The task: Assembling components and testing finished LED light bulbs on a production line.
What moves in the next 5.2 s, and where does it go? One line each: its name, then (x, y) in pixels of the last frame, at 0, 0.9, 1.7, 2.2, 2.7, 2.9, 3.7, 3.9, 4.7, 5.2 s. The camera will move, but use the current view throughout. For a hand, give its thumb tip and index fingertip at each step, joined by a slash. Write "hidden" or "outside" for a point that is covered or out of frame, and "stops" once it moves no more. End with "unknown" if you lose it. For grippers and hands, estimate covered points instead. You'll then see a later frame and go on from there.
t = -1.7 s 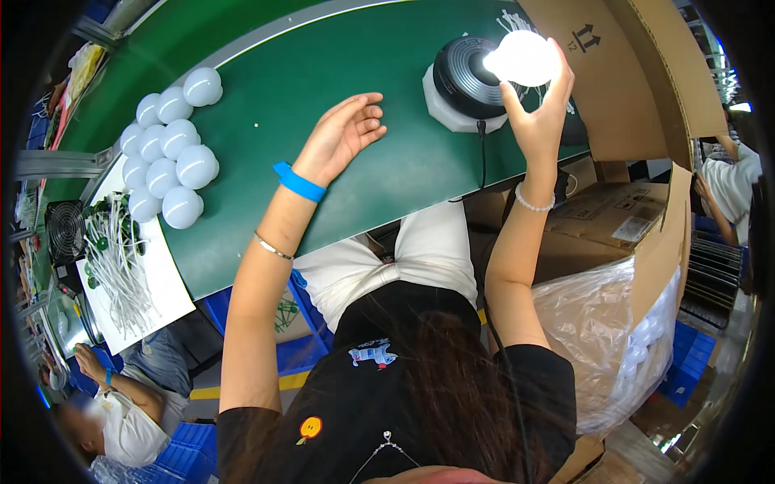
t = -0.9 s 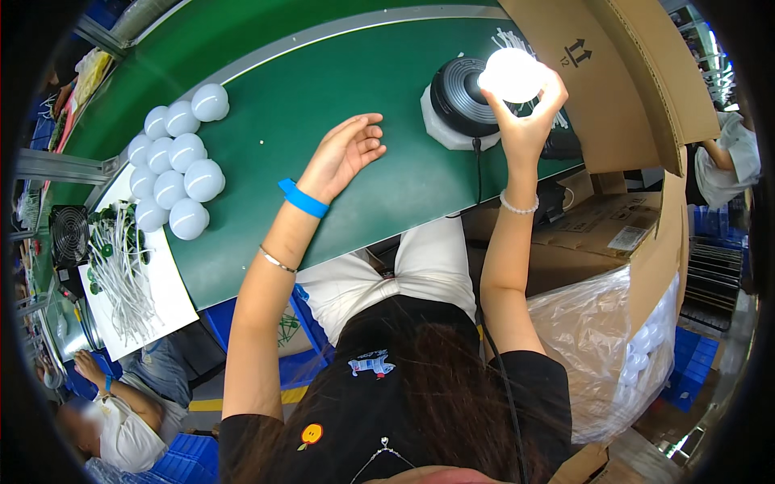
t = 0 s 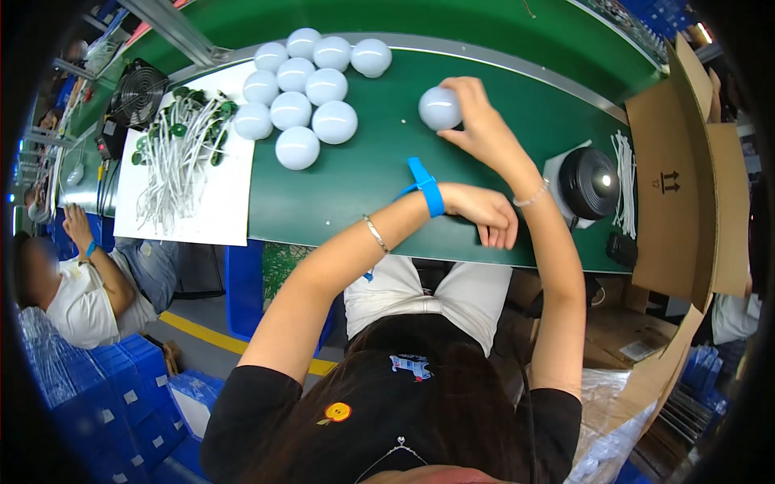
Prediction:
white plastic bulb globe: (441, 108) (368, 85) stops
white plastic bulb globe: hidden hidden hidden hidden hidden (606, 453) (543, 194) (547, 199) (520, 190) (560, 217)
white plastic bulb globe: hidden hidden hidden hidden hidden hidden (503, 182) (496, 172) (485, 170) (491, 164)
left hand: (501, 227)/(505, 242) (510, 221)/(512, 227) (495, 203)/(497, 206) (491, 195)/(494, 196) (491, 193)/(497, 195) (492, 195)/(498, 197) (510, 182)/(514, 164) (501, 158)/(511, 161) (476, 128)/(509, 167) (487, 132)/(507, 156)
right hand: (443, 129)/(447, 83) (708, 336)/(715, 333) (604, 421)/(602, 417) (596, 416)/(598, 414) (605, 429)/(599, 442) (627, 457)/(624, 446) (566, 215)/(542, 172) (553, 214)/(543, 181) (496, 202)/(537, 180) (534, 224)/(590, 217)

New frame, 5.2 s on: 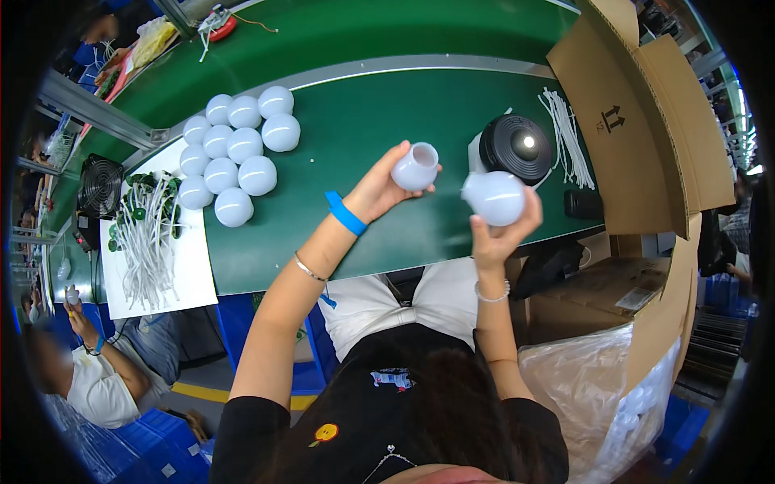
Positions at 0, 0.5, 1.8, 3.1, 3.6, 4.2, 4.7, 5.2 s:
white plastic bulb globe: (495, 197) (544, 136) (549, 133) (548, 130) (540, 127) (535, 135) (549, 133) (440, 122)
left hand: (400, 138)/(431, 154) (403, 136)/(429, 149) (406, 135)/(431, 149) (402, 135)/(430, 149) (402, 134)/(430, 149) (401, 134)/(429, 149) (404, 135)/(431, 149) (419, 139)/(439, 149)
right hand: (469, 213)/(530, 187) (529, 156)/(559, 122) (533, 151)/(572, 121) (518, 142)/(567, 114) (515, 140)/(563, 114) (518, 156)/(559, 125) (515, 141)/(573, 131) (429, 146)/(457, 92)

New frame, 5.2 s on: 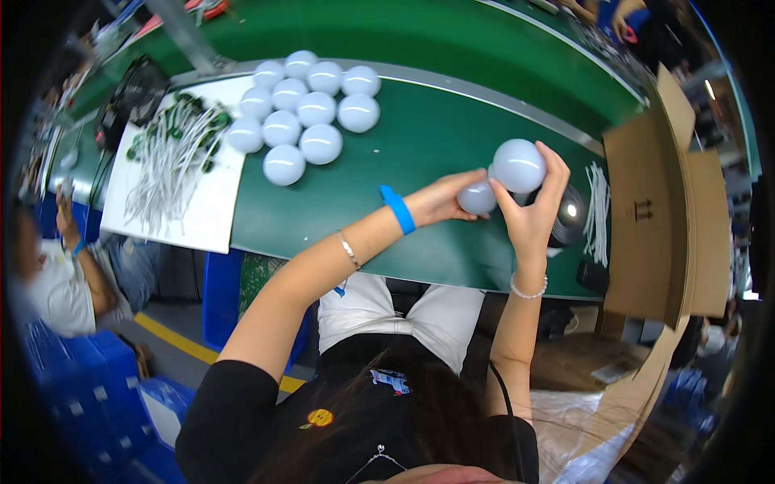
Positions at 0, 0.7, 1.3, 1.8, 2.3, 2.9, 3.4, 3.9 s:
white plastic bulb globe: (518, 166) (355, 145) stops
white plastic bulb globe: (477, 196) (483, 190) (475, 155) (486, 178) (591, 218) (593, 207) (592, 194) (592, 205)
left hand: (482, 170)/(493, 184) (483, 163)/(495, 187) (457, 148)/(482, 157) (465, 154)/(462, 170) (466, 164)/(470, 178) stops
right hand: (496, 181)/(541, 146) (367, 171)/(364, 124) (461, 179)/(472, 152) (463, 186)/(512, 167) (581, 227)/(614, 215) (575, 222)/(610, 202) (574, 198)/(605, 188) (576, 218)/(614, 202)

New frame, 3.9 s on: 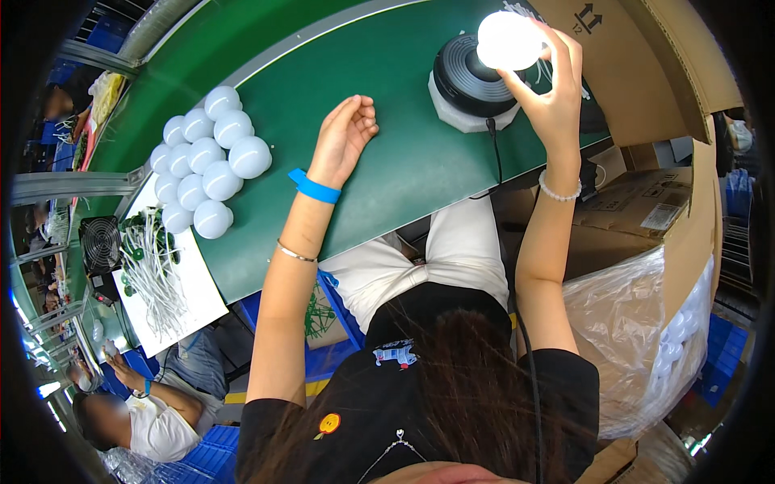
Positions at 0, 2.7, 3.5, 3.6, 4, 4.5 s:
white plastic bulb globe: (510, 41) (486, 40) (403, 127) (406, 124) (394, 137) (265, 226)
left hand: (356, 97)/(370, 103) (354, 98)/(367, 102) (388, 112)/(401, 92) (421, 139)/(408, 95) (410, 162)/(384, 120) (295, 222)/(249, 214)
right hand: (504, 67)/(533, 22) (466, 68)/(506, 23) (388, 142)/(428, 101) (394, 140)/(424, 100) (399, 149)/(402, 102) (389, 153)/(385, 127)

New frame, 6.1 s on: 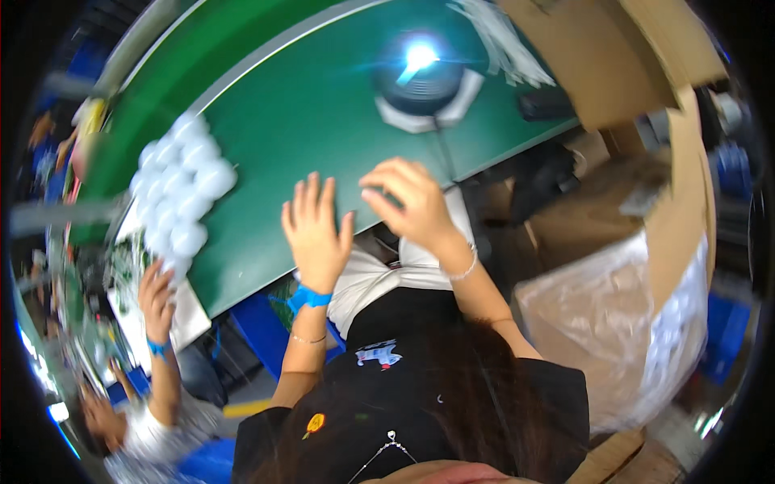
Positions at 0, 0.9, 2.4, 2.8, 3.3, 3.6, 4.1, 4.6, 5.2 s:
white plastic bulb globe: hidden hidden hidden hidden (517, 179) (326, 155) (351, 138) (446, 51) (439, 40)
white plastic bulb globe: hidden hidden hidden hidden (466, 221) (296, 204) (289, 156) (306, 152) (303, 155)
left hand: (346, 216)/(325, 182) (339, 244)/(313, 186) (206, 466)/(137, 475) (398, 206)/(419, 185) (423, 257)/(416, 176) (312, 213)/(282, 172) (272, 142)/(304, 133) (292, 139)/(315, 135) (292, 139)/(313, 136)
right hand: (367, 199)/(368, 188) (641, 316)/(652, 307) (654, 310)/(657, 320) (679, 323)/(676, 338) (536, 223)/(507, 170) (318, 178)/(329, 122) (327, 168)/(374, 110) (427, 80)/(458, 26) (427, 71)/(444, 15)

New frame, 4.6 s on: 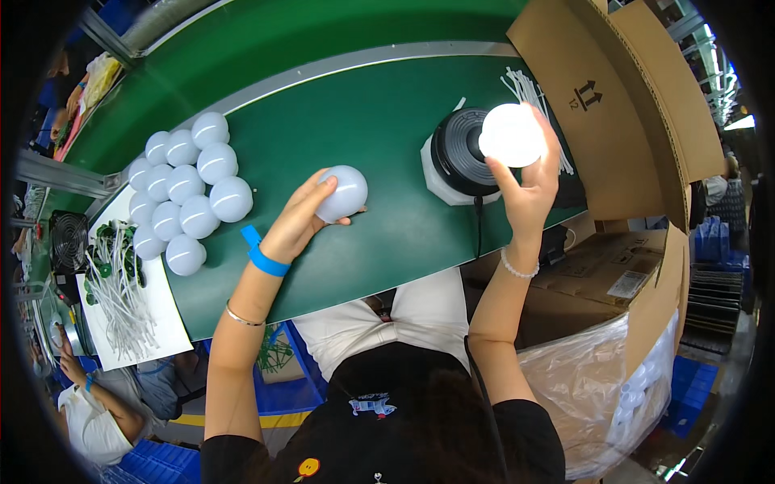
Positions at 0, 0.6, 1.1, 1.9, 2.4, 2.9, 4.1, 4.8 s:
white plastic bulb globe: (512, 134) (507, 121) (503, 118) (499, 116) (516, 127) (505, 115) (513, 135) (514, 133)
right hand: (487, 157)/(530, 114) (487, 146)/(520, 99) (480, 144)/(523, 98) (474, 139)/(515, 91) (496, 152)/(540, 111) (469, 132)/(527, 94) (485, 155)/(540, 120) (492, 157)/(539, 119)

